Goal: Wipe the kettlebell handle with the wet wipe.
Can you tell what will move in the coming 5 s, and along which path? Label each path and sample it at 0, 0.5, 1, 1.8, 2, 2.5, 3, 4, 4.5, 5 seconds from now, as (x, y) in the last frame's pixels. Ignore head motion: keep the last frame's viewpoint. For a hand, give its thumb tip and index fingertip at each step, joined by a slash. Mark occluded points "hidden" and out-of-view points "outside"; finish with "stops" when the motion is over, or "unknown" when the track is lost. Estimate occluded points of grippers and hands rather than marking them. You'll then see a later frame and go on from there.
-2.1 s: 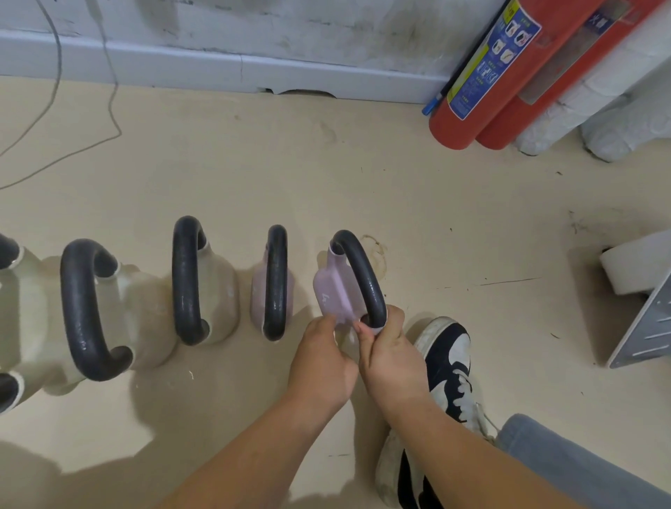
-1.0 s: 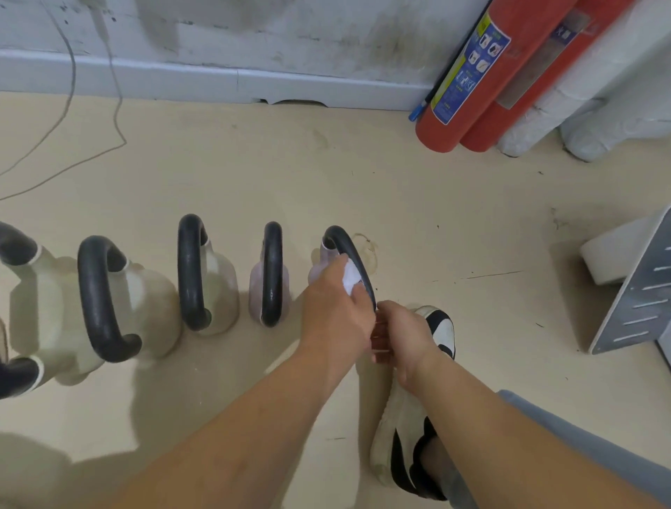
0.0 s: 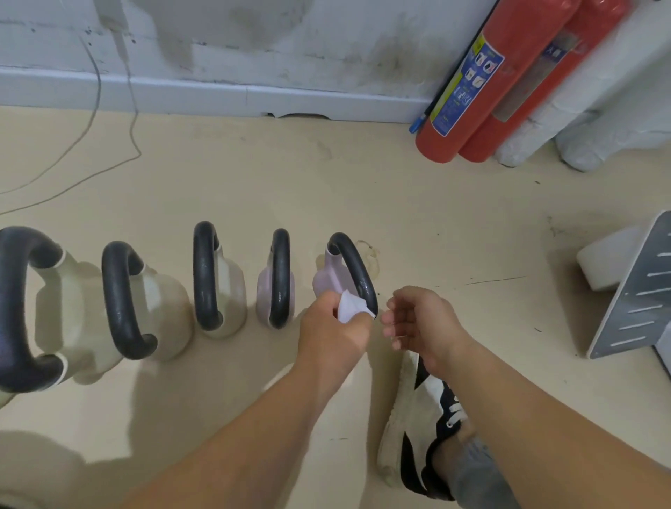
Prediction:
white wet wipe: (352, 306) (382, 290) (369, 280) (355, 267) (362, 285) (368, 315) (362, 321) (291, 374) (273, 349) (270, 322)
left hand: (363, 315)/(353, 321) (348, 283)/(344, 290) (355, 262)/(355, 261) (340, 298)/(358, 291) (338, 315)/(336, 318) (343, 318)/(335, 313) (353, 307)/(337, 314) (302, 361)/(294, 348) (265, 340)/(285, 338) (245, 322)/(244, 326)
right hand: (397, 303)/(387, 310) (415, 284)/(398, 277) (398, 268)/(397, 264) (342, 257)/(355, 275) (350, 279)/(366, 289) (355, 309)/(371, 303) (350, 312)/(367, 313) (267, 344)/(248, 374) (282, 335)/(268, 336) (294, 311)/(283, 306)

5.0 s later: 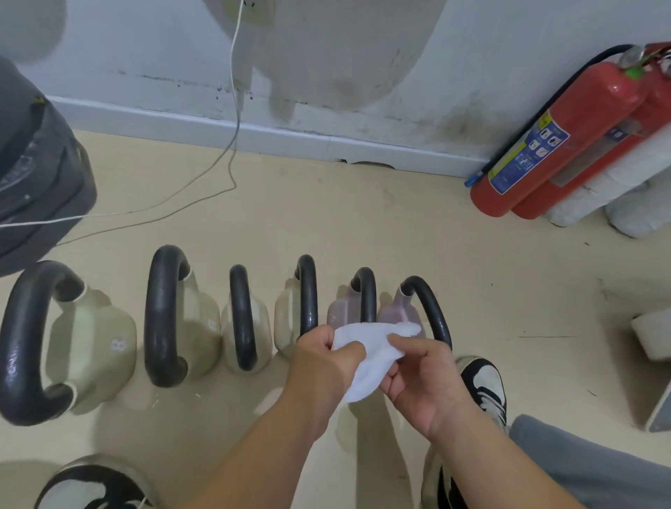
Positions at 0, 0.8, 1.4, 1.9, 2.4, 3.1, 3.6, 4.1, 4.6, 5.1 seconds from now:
white wet wipe: (369, 354) (376, 337) (353, 312) (355, 303) (350, 292) (346, 310) (345, 310) (348, 307) (361, 318) (343, 301)
left hand: (351, 351)/(350, 354) (350, 335)/(354, 346) (343, 374)/(349, 373) (371, 369)/(361, 329) (355, 357)/(361, 319) (355, 367)/(353, 316) (344, 366)/(348, 305) (350, 367)/(351, 316) (358, 353)/(346, 309) (344, 368)/(361, 326)
right hand: (390, 346)/(374, 340) (398, 324)/(391, 301) (361, 303)/(366, 302) (353, 308)/(365, 299) (355, 283)/(361, 283) (350, 296)/(353, 282) (341, 301)/(342, 292) (347, 281)/(352, 278) (360, 324)/(373, 328) (341, 279)/(353, 294)

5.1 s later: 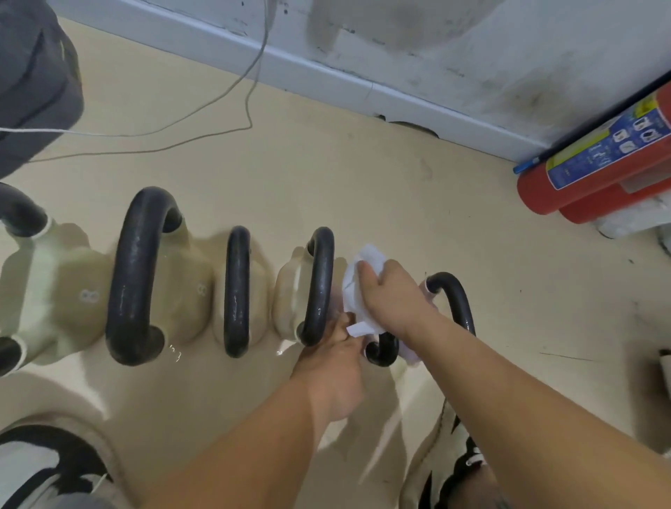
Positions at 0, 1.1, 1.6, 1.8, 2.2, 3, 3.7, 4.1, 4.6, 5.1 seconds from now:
white wet wipe: (360, 289) (379, 354) (386, 335) (414, 316) (391, 278) (381, 275) (398, 265) (365, 254) (374, 260) (383, 266)
left hand: (348, 367)/(375, 320) (361, 366)/(352, 320) (345, 370)/(358, 326) (341, 375)/(362, 353) (345, 374)/(360, 354) (395, 322)/(350, 263) (399, 320)/(380, 267) (387, 301)/(387, 256) (388, 255)/(383, 258) (385, 270)/(392, 253)
right hand: (363, 264)/(372, 282) (373, 354)/(380, 351) (395, 329)/(402, 322) (438, 291)/(426, 303) (394, 252)/(381, 278) (381, 229)/(394, 247) (409, 214)/(412, 229) (382, 249)/(385, 280) (374, 218)/(363, 259) (392, 256)/(376, 271)

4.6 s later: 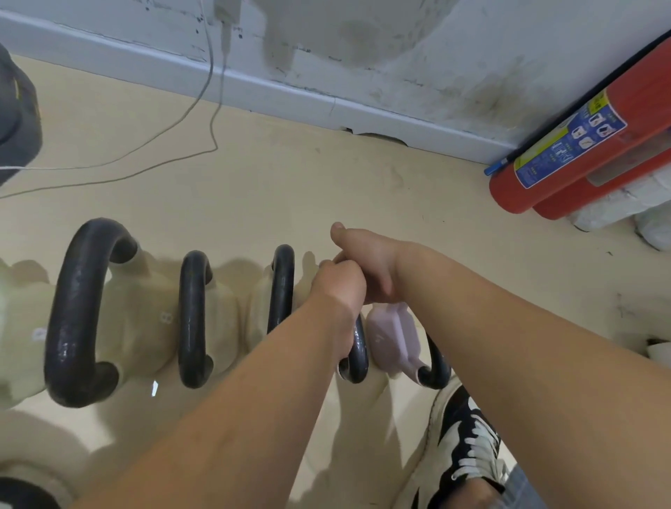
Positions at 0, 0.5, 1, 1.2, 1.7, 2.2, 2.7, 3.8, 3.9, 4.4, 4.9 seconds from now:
white wet wipe: (335, 274) (345, 280) (347, 308) (349, 312) (354, 341) (353, 332) (350, 373) (340, 411) (328, 435) (271, 443) (267, 351)
left hand: (349, 268)/(349, 270) (346, 284)/(354, 266) (374, 343)/(379, 328) (354, 384)/(361, 328) (357, 426)/(360, 364) (333, 376)/(346, 371) (338, 386)/(345, 365) (329, 405)/(333, 388) (329, 411)/(335, 403) (253, 415)/(236, 433) (231, 336)/(242, 318)
right hand: (334, 232)/(329, 273) (355, 269)/(338, 285) (360, 322)/(343, 321) (359, 338)/(343, 333) (364, 375)/(343, 369) (350, 344)/(349, 363) (330, 393)/(350, 388) (333, 406)/(320, 420) (330, 400)/(309, 423) (296, 368)/(242, 436) (301, 340)/(298, 357)

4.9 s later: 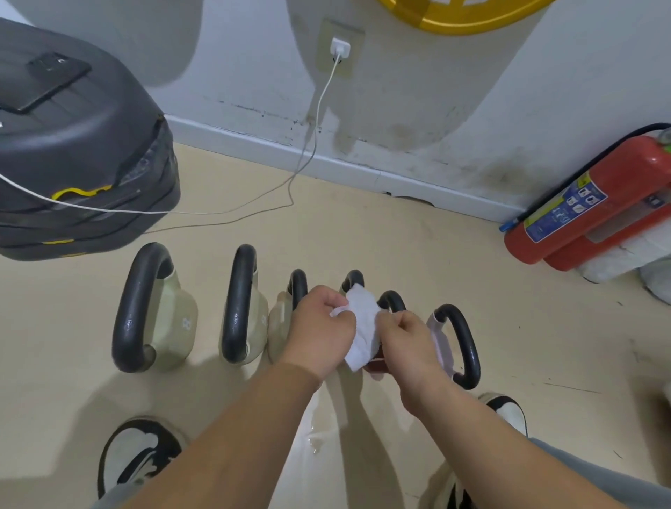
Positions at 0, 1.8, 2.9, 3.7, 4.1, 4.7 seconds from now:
white wet wipe: (361, 325) (351, 312) (344, 287) (339, 281) (339, 279) (345, 296)
left hand: (342, 312)/(349, 302) (354, 374)/(361, 358) (342, 364)/(334, 308) (336, 365)/(340, 316) (337, 361)/(337, 304) (347, 358)/(333, 305)
right hand: (381, 322)/(378, 334) (346, 316)/(360, 316) (344, 293)/(354, 297) (343, 293)/(347, 290) (343, 295)/(348, 288) (340, 300)/(336, 299)

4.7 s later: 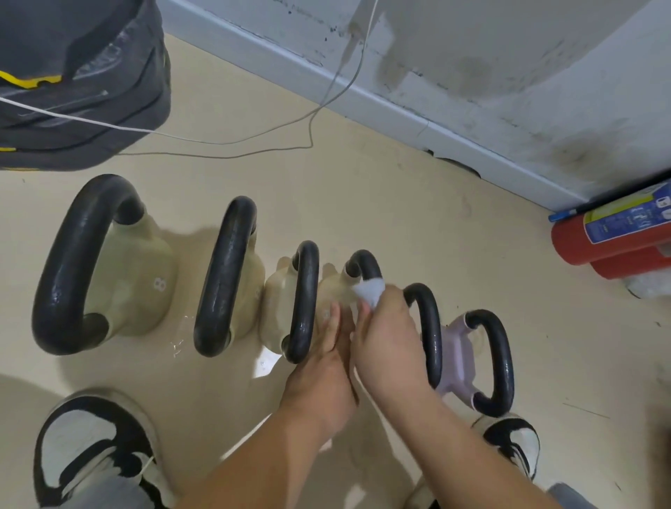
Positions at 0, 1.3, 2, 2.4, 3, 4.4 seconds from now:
white wet wipe: (368, 292) (373, 339) (354, 282) (362, 286) (362, 260) (359, 302)
left hand: (355, 363)/(348, 296) (332, 392)/(335, 329) (339, 364)/(338, 298) (349, 351)/(339, 298) (340, 363)/(341, 299) (385, 352)/(388, 293)
right hand: (361, 296)/(355, 293) (349, 345)/(396, 307) (351, 247)/(366, 260) (353, 265)/(363, 271) (372, 280)/(369, 281) (379, 328)/(365, 335)

